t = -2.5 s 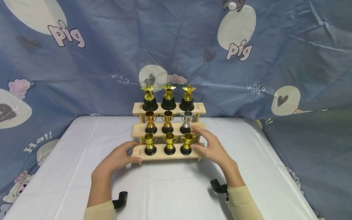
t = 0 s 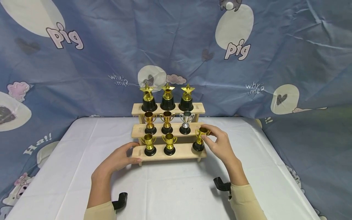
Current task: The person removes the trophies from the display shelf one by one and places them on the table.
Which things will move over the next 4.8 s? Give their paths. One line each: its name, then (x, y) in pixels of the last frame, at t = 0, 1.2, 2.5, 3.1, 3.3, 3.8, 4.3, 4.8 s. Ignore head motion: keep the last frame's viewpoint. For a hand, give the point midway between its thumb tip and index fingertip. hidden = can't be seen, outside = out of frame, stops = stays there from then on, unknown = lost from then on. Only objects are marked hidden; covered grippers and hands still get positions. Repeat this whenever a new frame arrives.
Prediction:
small gold cup trophy: (200, 139) (215, 130) (211, 136) stops
right hand: (198, 131) (214, 124) (210, 130) (209, 130) (209, 130) (212, 128) (212, 125) (209, 125)

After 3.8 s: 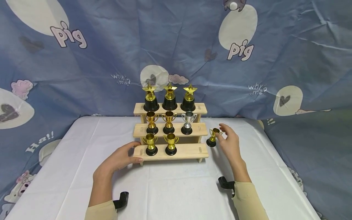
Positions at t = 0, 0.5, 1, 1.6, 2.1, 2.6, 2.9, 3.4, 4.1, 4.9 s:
right hand: (214, 128) (214, 126) (210, 126) (203, 128) (196, 131) (187, 135) (180, 135) (173, 138) (167, 141) (169, 141)

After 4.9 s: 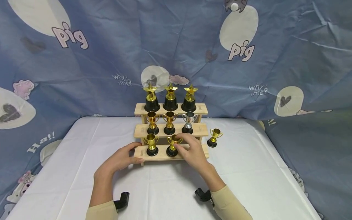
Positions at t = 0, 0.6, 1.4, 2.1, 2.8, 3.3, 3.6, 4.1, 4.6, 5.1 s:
small gold cup trophy: (173, 146) (181, 144) (194, 138) (209, 133) (224, 130) (232, 132) (232, 135) (227, 137) stops
right hand: (170, 142) (178, 138) (194, 131) (209, 127) (224, 124) (231, 126) (231, 128) (226, 132) (224, 134) (225, 131)

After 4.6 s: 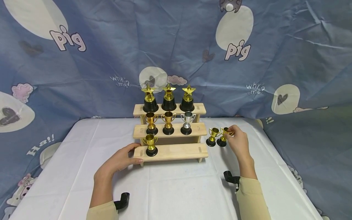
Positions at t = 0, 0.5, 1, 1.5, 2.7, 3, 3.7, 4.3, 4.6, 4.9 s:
right hand: (223, 133) (224, 130) (217, 126) (202, 130) (174, 139) (169, 141) (154, 140) (145, 139) stops

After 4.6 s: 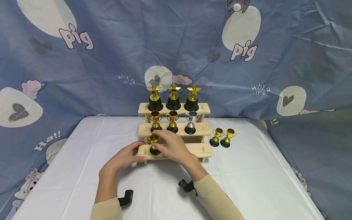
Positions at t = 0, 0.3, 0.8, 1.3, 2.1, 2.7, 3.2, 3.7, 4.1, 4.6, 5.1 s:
small gold cup trophy: (155, 144) (156, 146) (166, 145) (184, 143) (213, 134) (232, 135) (239, 137) stops
right hand: (148, 138) (151, 139) (164, 137) (183, 135) (214, 124) (233, 126) (239, 129) (238, 130) (237, 130) (239, 128) (230, 124)

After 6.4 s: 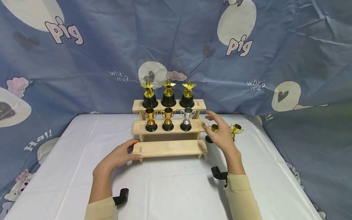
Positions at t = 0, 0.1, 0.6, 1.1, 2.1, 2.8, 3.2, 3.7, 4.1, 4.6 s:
small silver cup trophy: (187, 119) (187, 119) (187, 119) (187, 119) (186, 121) (187, 123) (189, 122) (183, 122) (188, 127) (192, 126)
right hand: (202, 119) (200, 118) (195, 117) (190, 117) (186, 119) (184, 118) (187, 117) (192, 117) (180, 122) (184, 121)

